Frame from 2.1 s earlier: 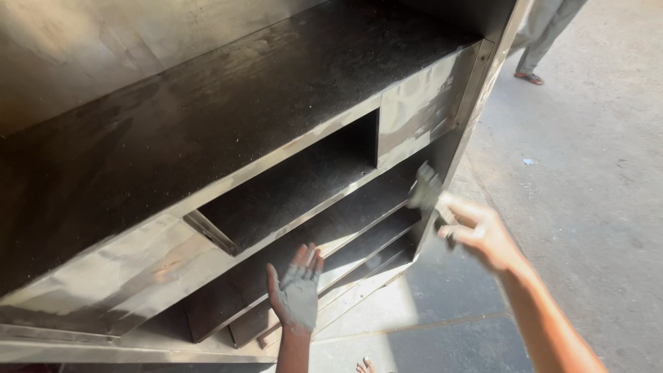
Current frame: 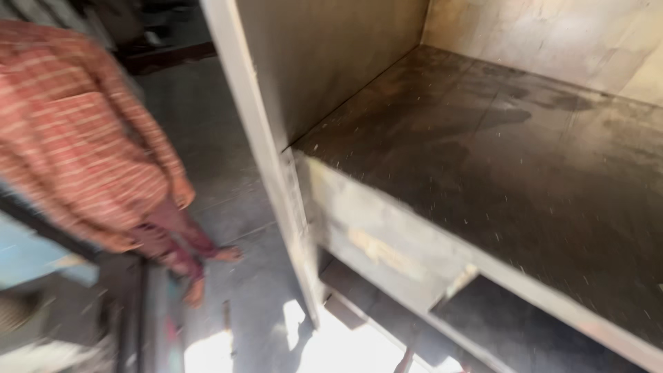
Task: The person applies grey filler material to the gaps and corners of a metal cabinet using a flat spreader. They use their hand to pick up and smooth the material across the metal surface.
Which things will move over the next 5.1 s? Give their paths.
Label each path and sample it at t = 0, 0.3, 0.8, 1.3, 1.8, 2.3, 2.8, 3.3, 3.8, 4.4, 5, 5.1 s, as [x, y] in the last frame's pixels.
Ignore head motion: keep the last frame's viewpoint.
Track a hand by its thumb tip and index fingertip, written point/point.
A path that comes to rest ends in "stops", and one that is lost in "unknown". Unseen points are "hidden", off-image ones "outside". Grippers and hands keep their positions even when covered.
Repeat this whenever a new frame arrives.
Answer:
flat metal putty spreader: hidden hidden outside outside outside outside outside outside outside outside outside [658, 357]
left hand: [374, 326]/[375, 329] [367, 331]/[364, 339] [396, 316]/[432, 323] [424, 314]/[478, 344] [383, 338]/[427, 352] outside/[461, 371] [443, 340]/[482, 339] [374, 324]/[406, 324] outside/[478, 371] [400, 329]/[441, 327] [365, 310]/[402, 309] [368, 316]/[404, 316]
right hand: [423, 358]/[407, 338] [400, 369]/[391, 347] outside outside outside outside outside outside outside outside outside outside/[642, 353]

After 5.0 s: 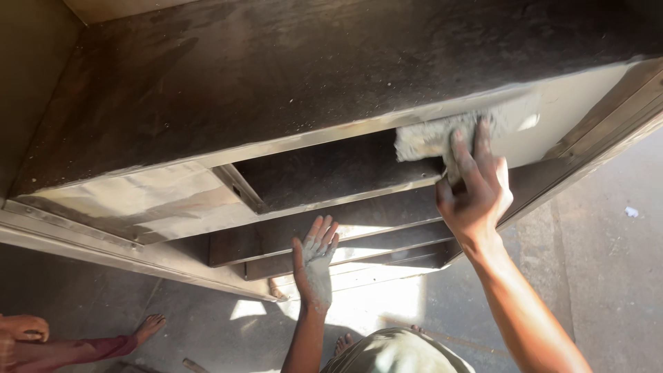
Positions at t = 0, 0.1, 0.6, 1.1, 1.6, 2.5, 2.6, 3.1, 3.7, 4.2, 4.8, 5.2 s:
flat metal putty spreader: [463, 131] [447, 121] [438, 161] [473, 144] [448, 180] [468, 169] [464, 180] [420, 188] [307, 228] [402, 227] [368, 303] [358, 267]
left hand: [292, 239]/[321, 219] [297, 242]/[326, 222] [288, 236]/[320, 218] [291, 238]/[318, 227] [296, 273]/[319, 254] [284, 273]/[311, 257] [275, 274]/[303, 256] [241, 284]/[272, 263] [249, 275]/[279, 262] [292, 227]/[342, 206] [347, 251]/[365, 253] [308, 265]/[295, 227]
right hand: [454, 180]/[460, 134] [431, 168]/[437, 124] [424, 201]/[431, 159] [463, 174]/[466, 145] [438, 205]/[443, 181] [457, 188]/[458, 168] [453, 206]/[459, 183] [411, 208]/[411, 191] [336, 263]/[316, 231] [399, 279]/[389, 232] [403, 323]/[385, 303] [396, 313]/[363, 289]

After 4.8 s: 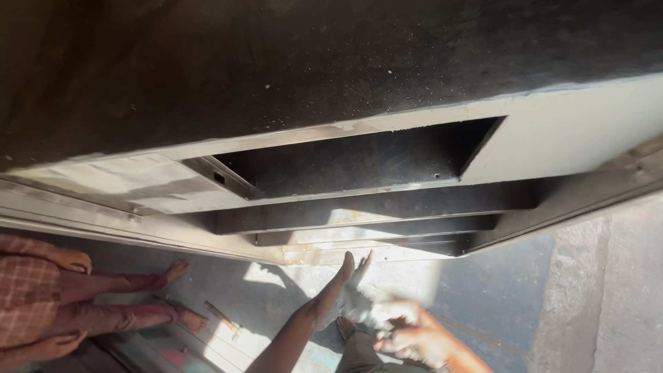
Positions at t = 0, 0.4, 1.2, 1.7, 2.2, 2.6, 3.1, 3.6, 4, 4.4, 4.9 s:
flat metal putty spreader: [363, 309] [352, 281] [290, 206] outside [536, 260] [634, 131] [529, 197] [402, 301] [406, 278] [406, 258] [570, 118]
left hand: [346, 256]/[368, 255] [290, 282]/[289, 228] [160, 256]/[219, 189] [262, 209]/[328, 178] [241, 200]/[298, 145] [271, 211]/[335, 174] [296, 223]/[361, 196] [398, 222]/[421, 241] [349, 329]/[365, 197] [231, 216]/[303, 166] [266, 211]/[333, 175]
right hand: [396, 339]/[381, 312] [384, 341]/[354, 305] [339, 280]/[287, 224] outside [518, 314]/[529, 264] [587, 204]/[628, 137] [505, 239]/[528, 212] [435, 347]/[413, 313] outside/[391, 303] [407, 305]/[406, 260] [536, 201]/[560, 129]

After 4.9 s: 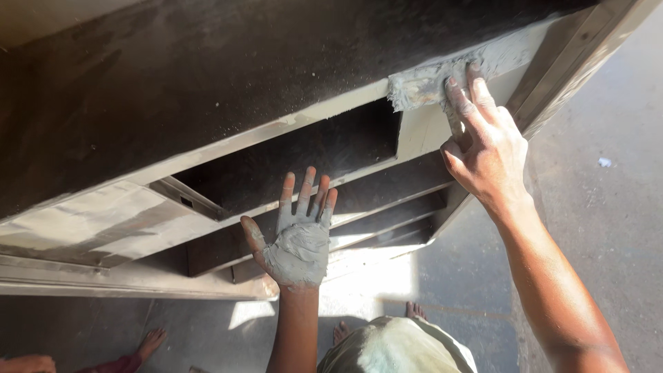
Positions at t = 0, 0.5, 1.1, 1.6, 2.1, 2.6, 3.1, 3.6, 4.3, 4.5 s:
flat metal putty spreader: [458, 79] [413, 199] [362, 241] [341, 240] [405, 162] [398, 108] [337, 271] [324, 245] [365, 124] [360, 166]
left hand: [239, 219]/[293, 175] [282, 215]/[315, 190] [289, 234]/[294, 178] [190, 238]/[243, 176] [198, 244]/[248, 194] [205, 247]/[255, 201] [304, 224]/[343, 218] [266, 290]/[263, 195] [178, 264]/[233, 204] [169, 264]/[225, 207]
right hand: [458, 150]/[454, 87] [423, 232]/[414, 193] [402, 295]/[363, 257] [370, 281]/[335, 246] [426, 220]/[402, 170] [402, 176]/[389, 114] [362, 303]/[340, 282] [360, 309]/[334, 257] [376, 191]/[354, 137] [360, 224]/[339, 174]

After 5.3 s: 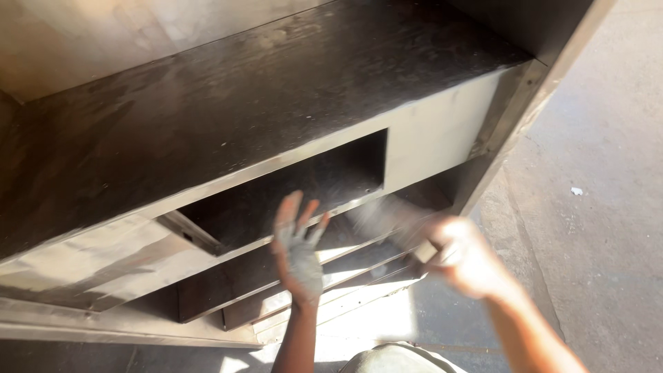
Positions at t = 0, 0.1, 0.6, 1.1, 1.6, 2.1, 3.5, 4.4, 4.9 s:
flat metal putty spreader: [392, 221] [375, 268] [468, 96] [439, 106] [396, 116] [387, 159] [380, 240] [364, 257] [465, 108]
left hand: [275, 245]/[290, 199] [311, 228]/[324, 187] [294, 216]/[324, 186] [287, 221]/[315, 192] [264, 239]/[295, 206] [227, 255]/[260, 220] [339, 236]/[341, 213] [287, 245]/[306, 182] [272, 229]/[317, 185]
right hand: [440, 247]/[422, 258] [403, 300]/[398, 291] [470, 147]/[471, 100] [440, 163]/[442, 117] [398, 166]/[391, 119] [387, 207]/[384, 161] [411, 278]/[384, 253] [388, 299]/[366, 253] [465, 166]/[460, 113]

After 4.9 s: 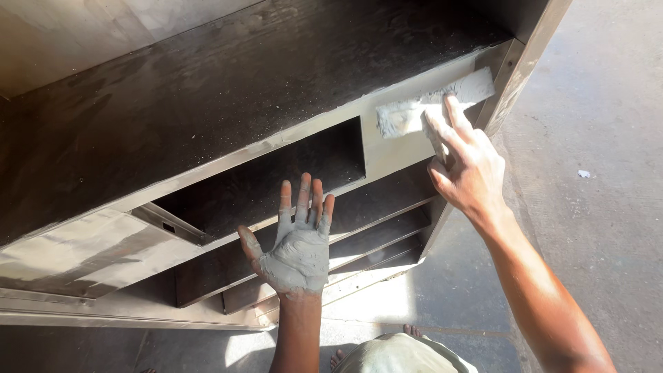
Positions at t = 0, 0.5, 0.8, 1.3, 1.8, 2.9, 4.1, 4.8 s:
flat metal putty spreader: [435, 106] [419, 161] [353, 284] [311, 243] [377, 137] [444, 54] [333, 285] [415, 157]
left hand: [235, 228]/[287, 183] [261, 225]/[298, 193] [320, 221]/[356, 234] [277, 275]/[261, 189] [179, 248]/[228, 195] [176, 281]/[224, 234] [294, 233]/[314, 215] [264, 260]/[290, 248]
right hand: [437, 166]/[429, 112] [431, 205]/[421, 159] [383, 303]/[355, 280] [341, 296]/[312, 251] [394, 201]/[376, 148] [440, 101]/[447, 51] [364, 310]/[349, 290] [416, 188]/[410, 162]

